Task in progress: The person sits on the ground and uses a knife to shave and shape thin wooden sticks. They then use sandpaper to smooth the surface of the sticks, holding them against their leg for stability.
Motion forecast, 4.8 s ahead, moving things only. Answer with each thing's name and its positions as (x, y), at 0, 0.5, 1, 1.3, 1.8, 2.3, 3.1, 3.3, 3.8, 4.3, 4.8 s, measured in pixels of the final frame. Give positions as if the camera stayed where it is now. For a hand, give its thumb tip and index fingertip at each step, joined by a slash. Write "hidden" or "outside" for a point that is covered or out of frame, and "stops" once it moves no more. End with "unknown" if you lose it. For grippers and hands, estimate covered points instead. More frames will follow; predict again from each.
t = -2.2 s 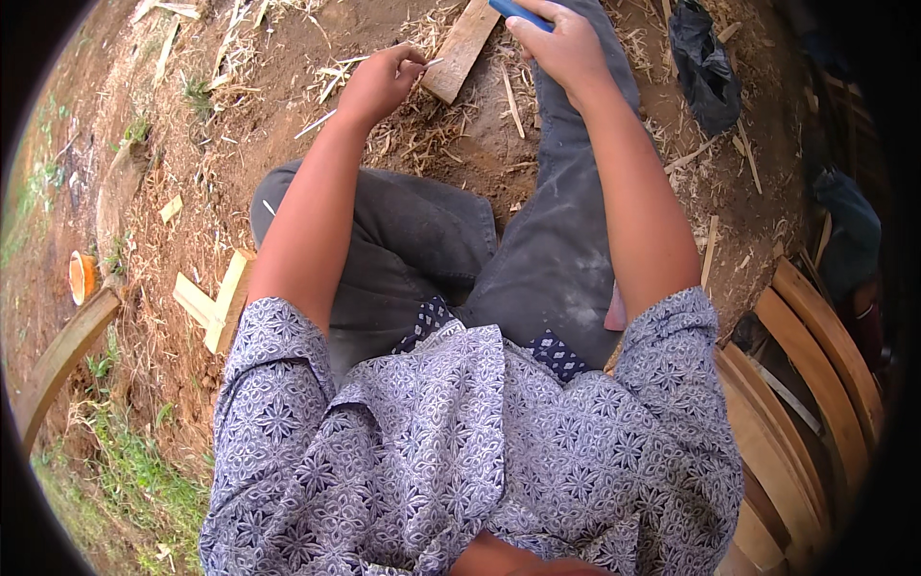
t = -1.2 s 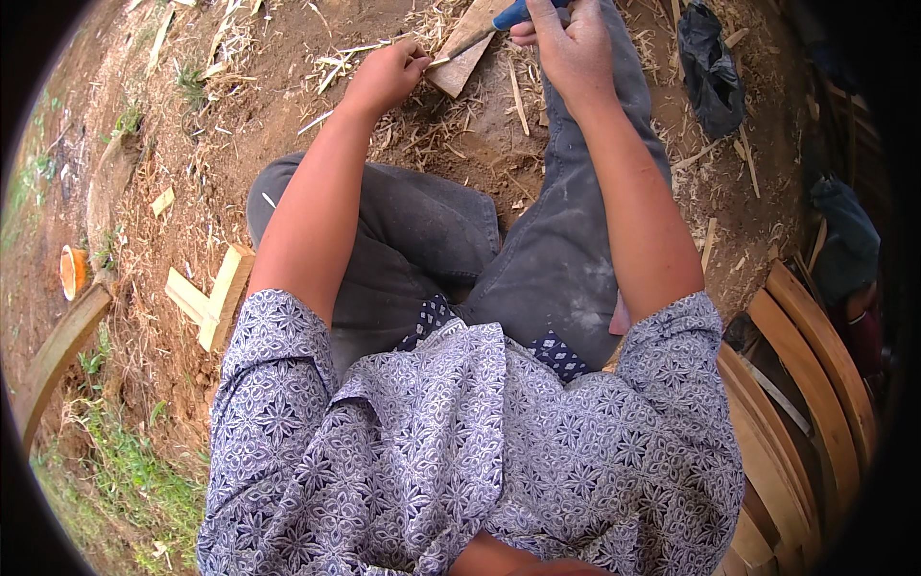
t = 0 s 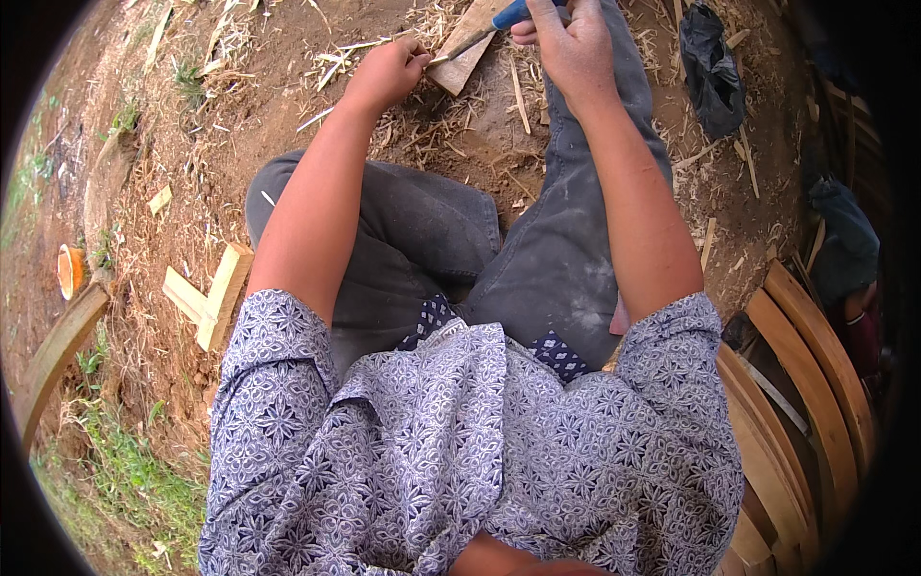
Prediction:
blue-handled chisel: (497, 23) (497, 23) (496, 25) (473, 31) (435, 5) outside outside outside outside stops
thin wooden stick: (331, 109) (331, 110) (332, 111) (330, 112) (351, 84) (374, 58) stops
left hand: (429, 58)/(420, 56) (428, 59)/(420, 56) (430, 59)/(422, 56) (430, 57)/(422, 43) (444, 28)/(437, 14) (436, 12)/outside (414, 1)/outside (411, 4)/outside (416, 6)/outside (424, 9)/outside (413, 7)/outside
right hand: outside outside outside outside (463, 23)/outside (674, 339)/(672, 334) (582, 339)/(583, 332) (559, 315)/(559, 300) (575, 262)/(597, 248) (610, 251)/(622, 245) (596, 277)/(596, 273)

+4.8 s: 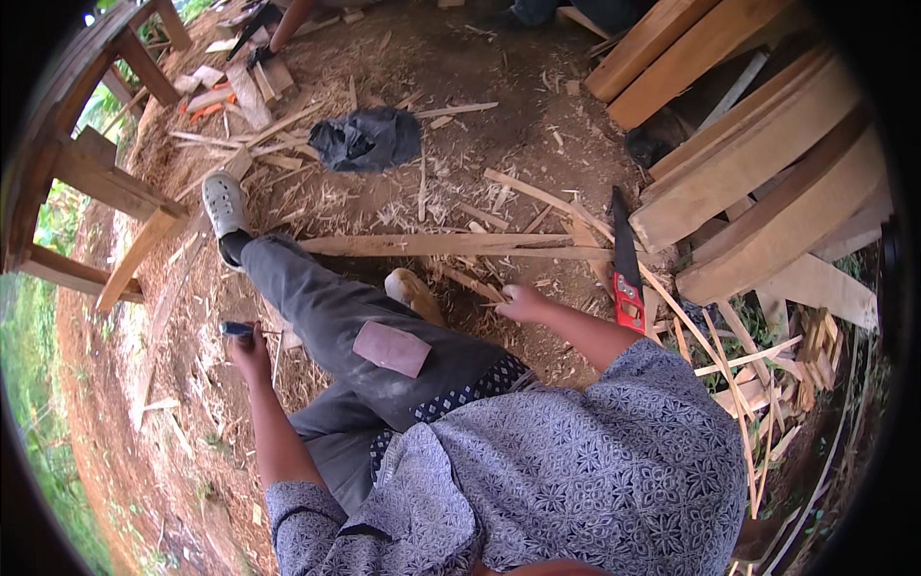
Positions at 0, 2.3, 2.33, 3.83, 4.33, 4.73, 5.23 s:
wooden-handled hammer: hidden hidden hidden (618, 307) (496, 240) (242, 348) (229, 343)
long flat wooden strip: (432, 245) (412, 139) (423, 145) (331, 280) stops
left hand: (257, 327)/(254, 323) (260, 329)/(254, 326) (261, 329)/(255, 327) (256, 321)/(248, 319) (274, 318)/(268, 316) stops
right hand: (496, 306)/(503, 302) (499, 190)/(518, 174) (502, 187)/(519, 170) (610, 336)/(612, 344) (494, 294)/(492, 274) (305, 352)/(292, 331) (283, 339)/(274, 322)

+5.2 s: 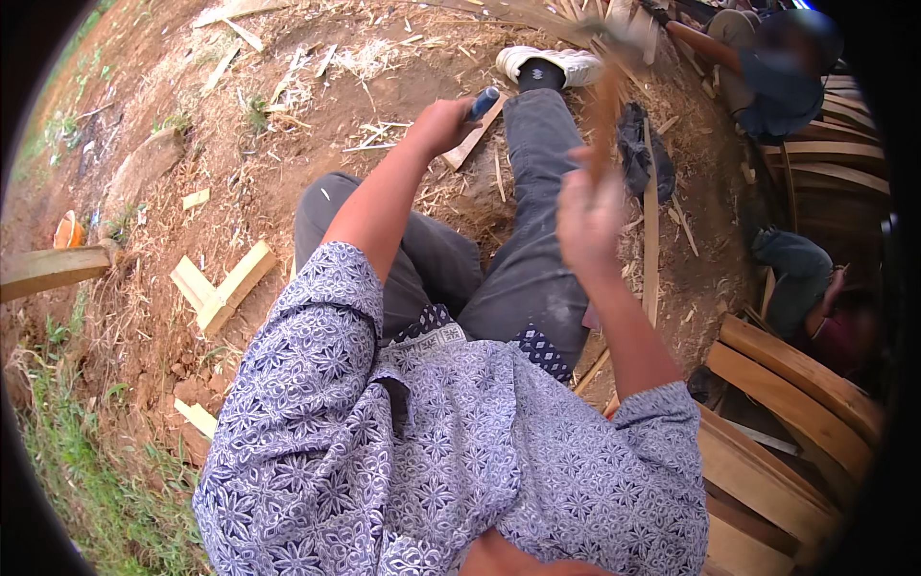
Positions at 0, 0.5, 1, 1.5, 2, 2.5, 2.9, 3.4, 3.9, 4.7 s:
blue-handled chisel: (479, 108) (470, 111) (501, 175) (405, 127) (553, 230) (649, 277) (622, 318) (638, 322) stops
thin wooden stick: (380, 147) (380, 147) (380, 147) (380, 147) (380, 147) (337, 149) (373, 117) (561, 244) (680, 341) (662, 288)
wooden-handled hammer: (603, 127) (615, 128) (643, 319) (624, 361) (628, 360) (634, 359) stops
pinkish sandpaper piece: (591, 314) (591, 314) (591, 314) (591, 314) (591, 314) (591, 314) (591, 314) (591, 314) (593, 285) (581, 289)
left hand: (476, 124)/(472, 110) (476, 126)/(472, 115) (498, 177)/(508, 162) (419, 109)/(416, 118) (531, 236)/(556, 214) (365, 159)/(369, 156) (377, 122)/(374, 114) (474, 269)/(470, 265) (567, 305)/(579, 284) (559, 305)/(580, 252)
right hand: (579, 174)/(580, 154) (601, 173)/(600, 153) (630, 324)/(633, 324) (618, 365)/(628, 372) (584, 231)/(578, 219) (645, 284)/(652, 278) (611, 309)/(616, 303) (598, 282)/(575, 264) (660, 306)/(647, 290) (642, 259)/(613, 284)

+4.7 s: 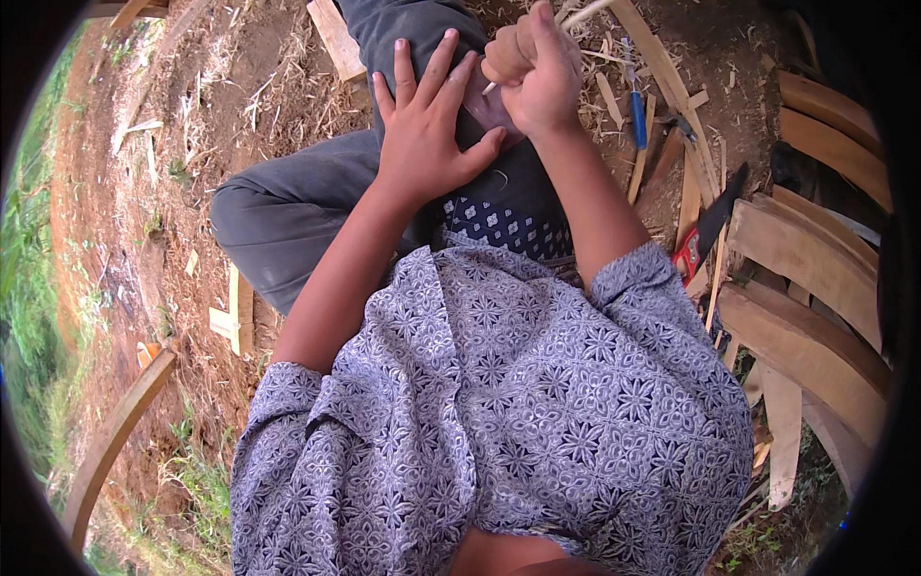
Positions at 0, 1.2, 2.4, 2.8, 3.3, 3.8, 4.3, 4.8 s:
thin wooden stick: (558, 30) (560, 46) (522, 51) (522, 39) (586, 47) (594, 66) (578, 45) (543, 11)
left hand: (499, 136)/(475, 59) (498, 145)/(474, 65) (497, 154)/(482, 70) (496, 153)/(482, 69) (500, 158)/(481, 69) stops
right hand: (546, 14)/(537, 71) (551, 9)/(537, 65) outside/(527, 50) outside/(515, 45) (574, 25)/(547, 79) (588, 44)/(565, 98) (578, 29)/(555, 83) outside/(529, 53)

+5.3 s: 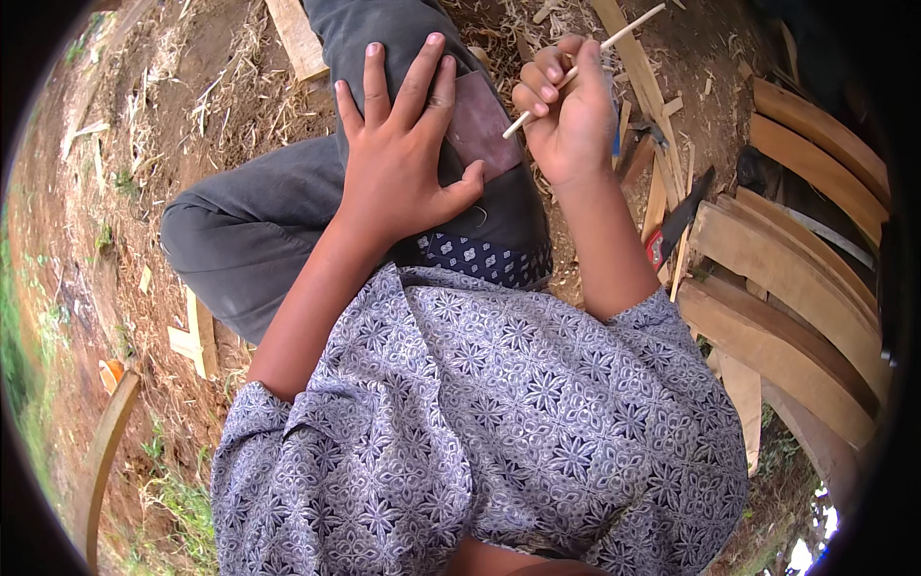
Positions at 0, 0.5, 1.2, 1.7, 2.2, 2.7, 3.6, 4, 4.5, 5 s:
thin wooden stick: (580, 68) (585, 32) (588, 76) (549, 20) (586, 80) (586, 66) (564, 14) (559, 13) (597, 70) (563, 7)
right hand: (605, 42)/(570, 51) (585, 14)/(551, 66) (577, 51)/(547, 105) (549, 8)/(517, 64) (569, 51)/(540, 106) (571, 45)/(551, 104) (561, 5)/(541, 58) (556, 5)/(534, 60) (631, 55)/(580, 62) outside/(532, 26)

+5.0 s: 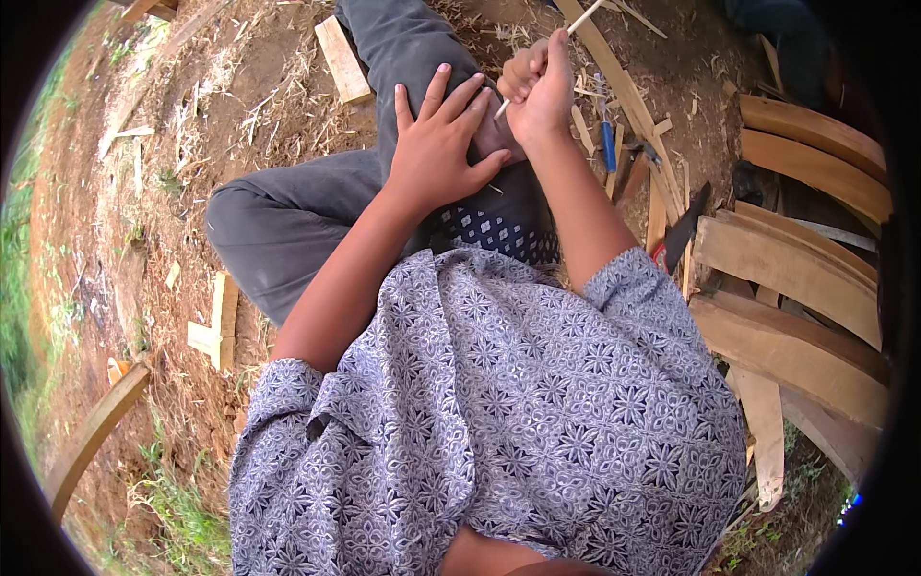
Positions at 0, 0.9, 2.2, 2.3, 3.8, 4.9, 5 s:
thin wooden stick: (558, 42) (524, 32) (543, 46) (529, 36) (480, 48) (512, 58) (477, 54)
pinkish sandpaper piece: (497, 131) (489, 114) (478, 127) (477, 129) (463, 138) (462, 137) hidden
left hand: (501, 154)/(488, 92) (491, 142)/(472, 81) (472, 148)/(462, 87) (472, 146)/(461, 86) (458, 154)/(439, 89) (464, 156)/(445, 90) unknown
right hand: (565, 34)/(535, 59) (540, 2)/(528, 46) (547, 38)/(523, 80) (538, 27)/(516, 68) (505, 10)/(483, 57) (515, 55)/(503, 112) (488, 16)/(476, 68)

